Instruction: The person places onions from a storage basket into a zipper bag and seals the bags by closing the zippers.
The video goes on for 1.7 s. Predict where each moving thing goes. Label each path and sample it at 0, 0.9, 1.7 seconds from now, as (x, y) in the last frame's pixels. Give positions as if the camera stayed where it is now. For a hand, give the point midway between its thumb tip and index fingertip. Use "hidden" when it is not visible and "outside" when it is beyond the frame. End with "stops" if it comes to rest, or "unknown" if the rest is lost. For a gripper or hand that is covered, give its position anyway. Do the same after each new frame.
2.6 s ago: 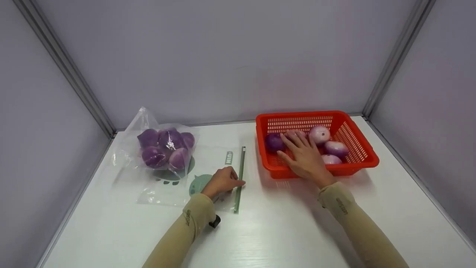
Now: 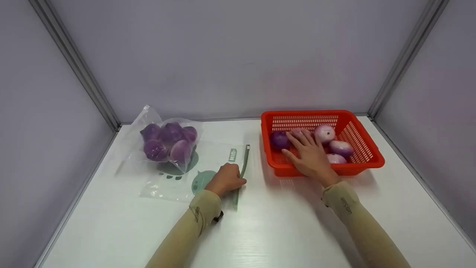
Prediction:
clear zipper bag with green zipper: (202, 176) (203, 172) (216, 149)
left hand: (240, 179) (238, 169) (233, 139)

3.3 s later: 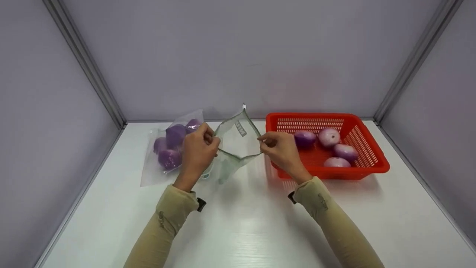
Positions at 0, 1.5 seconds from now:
right hand: (260, 141) (292, 134)

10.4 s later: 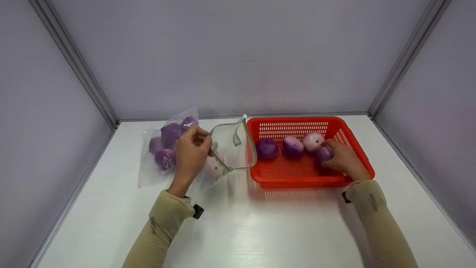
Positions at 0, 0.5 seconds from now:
purple and white onion: (324, 155) (316, 146)
right hand: (320, 153) (314, 143)

